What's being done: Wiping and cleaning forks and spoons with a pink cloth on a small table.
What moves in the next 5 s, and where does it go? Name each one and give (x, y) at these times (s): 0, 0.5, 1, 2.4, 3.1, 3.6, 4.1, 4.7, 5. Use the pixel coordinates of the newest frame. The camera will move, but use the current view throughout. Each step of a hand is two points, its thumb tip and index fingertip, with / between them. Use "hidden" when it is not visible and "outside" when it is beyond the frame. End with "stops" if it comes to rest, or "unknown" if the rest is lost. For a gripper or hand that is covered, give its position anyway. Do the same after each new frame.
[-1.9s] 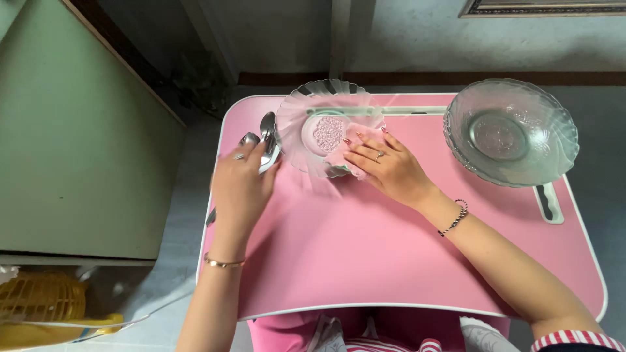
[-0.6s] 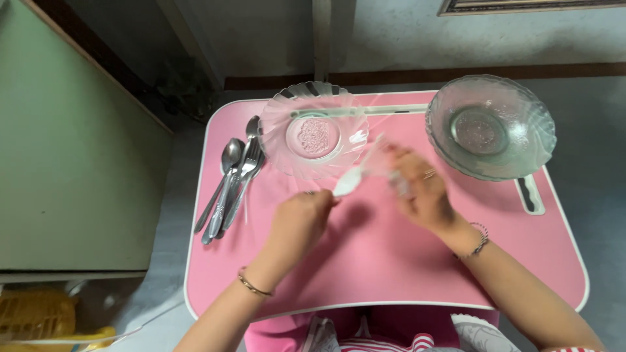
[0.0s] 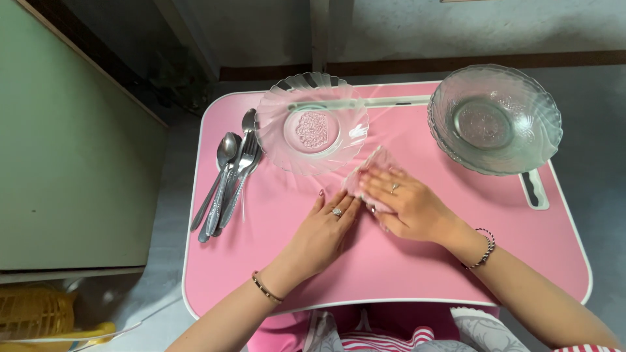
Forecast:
pink cloth with green trim: (373, 180) (376, 175) (382, 172) (388, 170) (396, 166) (397, 166) (397, 169) (402, 176) (383, 186)
white plastic spoon: hidden hidden (358, 194) (372, 200) (370, 199) (373, 195) (374, 197) (370, 201) (388, 173)
left hand: (349, 228)/(360, 199) (345, 226)/(360, 199) (346, 218)/(360, 196) (356, 218)/(369, 202) (358, 229)/(365, 202) (353, 229)/(365, 202) (362, 237)/(365, 203) (349, 221)/(355, 216) (352, 216)/(356, 196)
right hand: (373, 212)/(360, 187) (373, 206)/(359, 182) (379, 198)/(367, 174) (384, 196)/(373, 170) (386, 192)/(382, 155) (385, 193)/(378, 158) (382, 199)/(374, 161) (380, 196)/(383, 164) (366, 214)/(355, 184)

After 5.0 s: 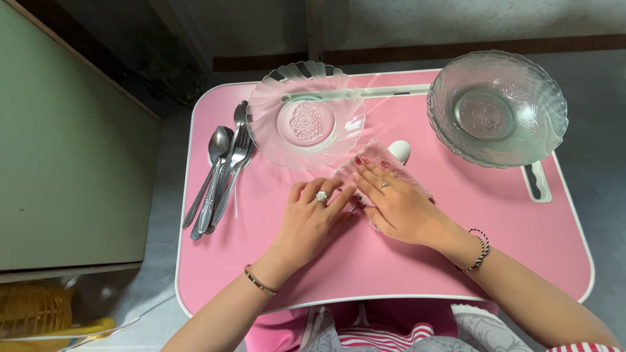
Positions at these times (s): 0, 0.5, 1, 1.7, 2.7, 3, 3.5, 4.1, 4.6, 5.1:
pink cloth with green trim: (381, 178) (395, 166) (371, 225) (389, 200) (411, 175) (413, 170) (410, 167) (401, 173) (412, 163) (413, 162)
white plastic spoon: (386, 164) (399, 156) hidden hidden (367, 194) (368, 186) (367, 184) (363, 193) (367, 178) (357, 177)
left hand: (349, 209)/(353, 188) (359, 221)/(360, 177) (363, 202)/(371, 175) (361, 213)/(350, 188) (347, 214)/(344, 199) (348, 212)/(340, 198) (349, 194)/(338, 197) (351, 214)/(362, 203) (343, 193)/(348, 195) (339, 193)/(337, 191)
right hand: (364, 207)/(352, 175) (383, 193)/(377, 159) (371, 269)/(354, 231) (379, 228)/(369, 192) (386, 185)/(380, 156) (392, 178)/(393, 143) (397, 168)/(383, 147) (378, 189)/(358, 161) (389, 177)/(381, 148) (387, 175)/(377, 153)

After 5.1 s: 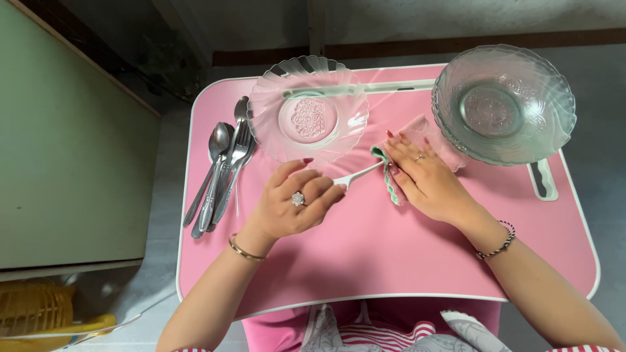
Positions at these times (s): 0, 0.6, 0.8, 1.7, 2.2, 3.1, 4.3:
white plastic spoon: (361, 173) (376, 182) (367, 184) (351, 167) (278, 127) (290, 128) (288, 134)
left hand: (342, 189)/(340, 187) (337, 192)/(341, 198) (332, 191)/(337, 193) (361, 166)/(366, 175) (277, 145)/(271, 132) (295, 141)/(283, 129) (237, 166)/(226, 174)
right hand: (391, 170)/(380, 148) (426, 149)/(400, 154) (419, 163)/(400, 185) (386, 184)/(388, 195) (394, 175)/(395, 162) (389, 184)/(387, 148) (385, 184)/(386, 148)

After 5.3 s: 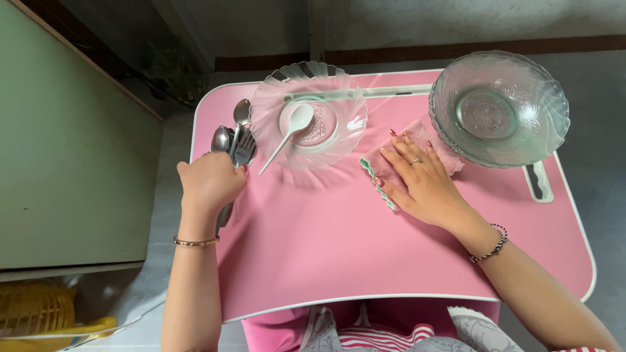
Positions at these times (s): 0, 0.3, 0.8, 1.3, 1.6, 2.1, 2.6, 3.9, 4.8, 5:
pink cloth with green trim: (409, 160) (409, 160) (409, 160) (414, 153) (400, 154) (399, 152) (393, 148) (385, 162) (401, 145) (403, 144)
metal fork: (237, 168) (227, 174) (263, 169) (334, 198) (338, 191) (347, 187) (354, 194) (351, 204) (359, 190) (361, 187)
left hand: (242, 172)/(231, 183) (236, 170)/(227, 177) (276, 164)/(277, 162) (330, 203)/(326, 206) (334, 197)/(343, 190) (345, 221)/(351, 186) (339, 226)/(360, 195) (337, 235)/(359, 200) (336, 229)/(359, 201) (358, 211)/(362, 194)
right hand: (383, 187)/(383, 152) (384, 188)/(384, 152) (384, 189)/(384, 152) (396, 177)/(390, 145) (403, 177)/(404, 164) (390, 182)/(386, 150) (385, 187)/(373, 149) (376, 196)/(363, 169) (395, 175)/(386, 144) (398, 172)/(392, 145)

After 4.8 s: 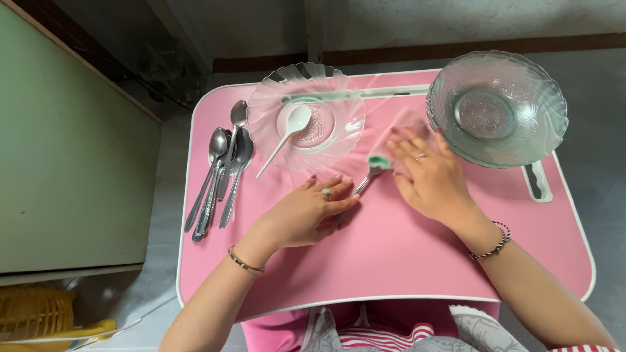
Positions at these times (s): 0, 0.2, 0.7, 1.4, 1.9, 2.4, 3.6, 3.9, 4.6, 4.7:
pink cloth with green trim: (401, 144) (403, 143) (395, 157) (405, 140) (392, 159) (396, 161) (378, 208) (402, 148) (395, 160) (394, 161)
metal fork: (359, 190) (361, 187) (354, 191) (368, 205) (366, 207) (369, 203) (378, 181) (377, 192) (368, 197) (366, 196)
left hand: (336, 229)/(360, 201) (359, 211)/(362, 193) (351, 200)/(345, 200) (361, 231)/(364, 202) (358, 257)/(377, 185) (355, 247)/(371, 173) (352, 251)/(366, 168) (357, 253)/(367, 167) (360, 211)/(364, 195) (356, 213)/(356, 201)
right hand: (395, 174)/(386, 143) (398, 171)/(392, 143) (377, 194)/(365, 167) (404, 163)/(401, 134) (380, 195)/(366, 170) (380, 199)/(376, 175) (351, 245)/(348, 220) (389, 182)/(383, 154) (382, 191)/(372, 164) (380, 193)/(371, 169)

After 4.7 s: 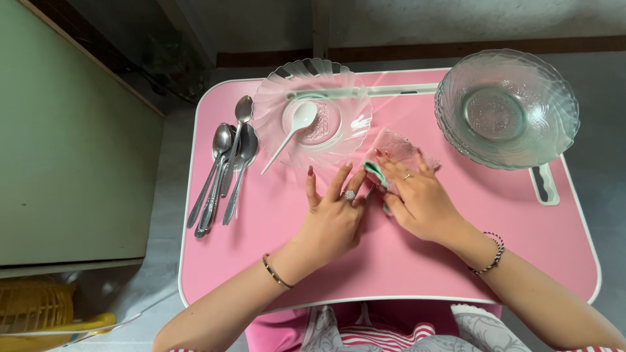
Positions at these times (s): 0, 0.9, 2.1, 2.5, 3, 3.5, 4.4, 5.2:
pink cloth with green trim: (400, 161) (411, 142) (409, 141) (395, 159) (394, 160) (398, 156) (397, 149) (392, 147)
left hand: (360, 213)/(360, 201) (340, 206)/(351, 196) (349, 237)/(366, 207) (356, 236)/(369, 204) (356, 236)/(367, 204) (366, 240)/(373, 207) (377, 239)/(376, 204) (367, 247)/(371, 210)
right hand: (385, 194)/(376, 169) (405, 165)/(407, 138) (405, 169)/(402, 144) (379, 187)/(374, 161) (381, 183)/(374, 151) (387, 186)/(388, 147) (390, 178)/(389, 143) (387, 170)/(383, 138)

